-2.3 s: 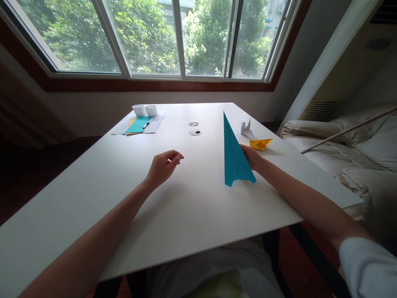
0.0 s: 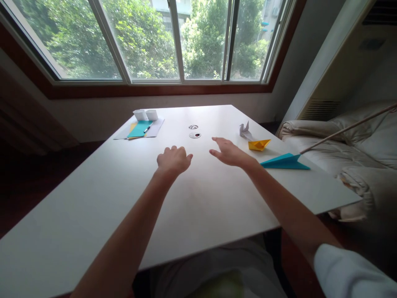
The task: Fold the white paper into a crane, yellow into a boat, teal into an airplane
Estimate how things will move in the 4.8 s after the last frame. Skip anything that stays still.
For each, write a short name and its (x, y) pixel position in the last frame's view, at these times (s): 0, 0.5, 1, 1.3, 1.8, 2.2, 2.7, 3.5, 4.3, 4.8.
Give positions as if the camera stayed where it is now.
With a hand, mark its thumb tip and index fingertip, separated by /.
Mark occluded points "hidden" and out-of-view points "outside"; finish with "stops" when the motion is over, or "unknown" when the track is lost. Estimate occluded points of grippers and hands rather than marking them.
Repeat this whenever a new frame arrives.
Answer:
teal paper airplane sheet: (284, 162) (284, 162) (284, 162) (284, 162) (284, 162) (284, 162) (284, 162) (284, 162) (266, 164) (221, 171)
left hand: (192, 155)/(185, 155) (195, 166)/(185, 158) unknown
right hand: (210, 151)/(212, 139) (201, 164)/(208, 154) unknown

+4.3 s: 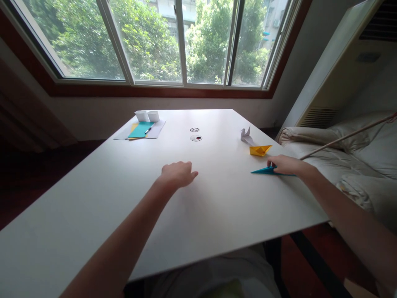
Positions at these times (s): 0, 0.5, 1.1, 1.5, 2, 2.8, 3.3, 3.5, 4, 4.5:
teal paper airplane sheet: (269, 171) (227, 177) (212, 177) (214, 179) (210, 178) (211, 183) (211, 184) (213, 181) (211, 184) (211, 191)
left hand: (196, 172)/(191, 169) (217, 164)/(216, 165) (208, 167)/(205, 167) (211, 171)/(204, 160) (202, 181)/(197, 165) (206, 182)/(195, 177) (193, 169)/(194, 164) (188, 171)/(193, 164) (201, 172)/(198, 165) (181, 173)/(190, 169)
right hand: (276, 170)/(268, 169) (220, 154)/(215, 153) (215, 165)/(216, 156) (218, 164)/(215, 157) (221, 168)/(216, 160) (218, 166)/(218, 164) (225, 161)/(223, 156) (225, 163)/(222, 157) (223, 167)/(216, 158) (226, 168)/(218, 167)

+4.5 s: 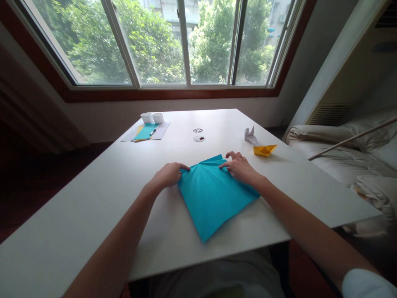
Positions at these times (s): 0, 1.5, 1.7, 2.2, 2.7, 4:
teal paper airplane sheet: (212, 192) (216, 187) (219, 182) (205, 172) (178, 154) (178, 154)
yellow paper boat sheet: (264, 151) (264, 151) (264, 151) (261, 151) (224, 154) (195, 160)
left hand: (181, 174)/(191, 170) (204, 175)/(197, 163) (203, 174)/(195, 162) (190, 168)/(180, 160) (209, 168)/(205, 152) (192, 156)/(185, 154)
right hand: (228, 168)/(220, 168) (213, 180)/(210, 161) (229, 154)/(227, 145) (266, 152)/(261, 149) (229, 157)/(224, 154) (204, 184)/(203, 181)

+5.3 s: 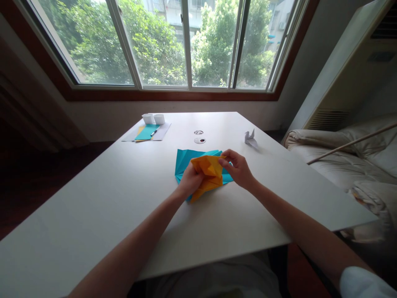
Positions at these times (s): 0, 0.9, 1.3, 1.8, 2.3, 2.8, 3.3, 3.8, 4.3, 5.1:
yellow paper boat sheet: (208, 172) (206, 169) (212, 164) (208, 168) (212, 161) (208, 159) (216, 165) (219, 164) (221, 163) (217, 174)
left hand: (208, 173)/(207, 166) (204, 168)/(199, 164) (205, 170)/(199, 162) (206, 170)/(204, 163) (203, 166)/(200, 160) (199, 158)/(196, 159) (201, 165)/(197, 162) (210, 170)/(207, 169) (207, 170)/(207, 171) unknown
right hand: (219, 160)/(221, 160) (212, 171)/(213, 168) (223, 155)/(222, 158) (212, 167)/(216, 161) (225, 156)/(232, 159) (225, 165)/(224, 160) (226, 160)/(220, 157) (228, 159)/(222, 158) (230, 159)/(223, 159) (238, 161)/(231, 162)

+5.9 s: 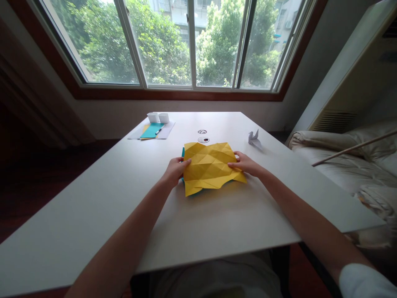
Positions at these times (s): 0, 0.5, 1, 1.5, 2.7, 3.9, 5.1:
yellow paper boat sheet: (210, 167) (208, 166) (206, 163) (204, 160) (195, 170) (168, 163) (168, 163)
white paper crane: (254, 139) (254, 139) (254, 139) (254, 139) (254, 139) (212, 159) (217, 163)
left hand: (194, 160)/(190, 160) (202, 179)/(209, 169) (221, 193)/(213, 174) (217, 187)/(214, 176) (207, 173)/(198, 160) (211, 159)/(209, 155) (217, 166)/(213, 160)
right hand: (227, 165)/(228, 155) (225, 168)/(224, 162) (224, 165)/(227, 156) (222, 151)/(222, 149) (238, 139)/(240, 134) (217, 171)/(215, 156) (221, 159)/(227, 147)

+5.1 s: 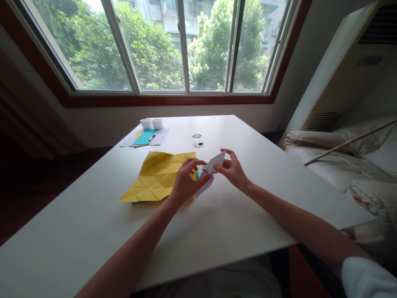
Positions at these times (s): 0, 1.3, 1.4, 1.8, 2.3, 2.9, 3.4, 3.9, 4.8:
white paper crane: (210, 171) (214, 167) (214, 168) (213, 173) (207, 169) (195, 169) (205, 175) (199, 170) (203, 167)
left hand: (210, 174)/(206, 167) (205, 166)/(206, 165) (207, 166)/(208, 165) (212, 172)/(211, 168) (208, 165)/(204, 165) (183, 158)/(184, 157) (196, 164)/(196, 161) (195, 159)/(186, 157) (203, 165)/(189, 156)
right hand: (214, 166)/(220, 153) (221, 158)/(220, 149) (219, 159)/(219, 149) (217, 162)/(219, 145) (218, 160)/(217, 158) (210, 178)/(208, 178) (206, 176)/(208, 166) (206, 179)/(205, 172) (212, 170)/(211, 167)

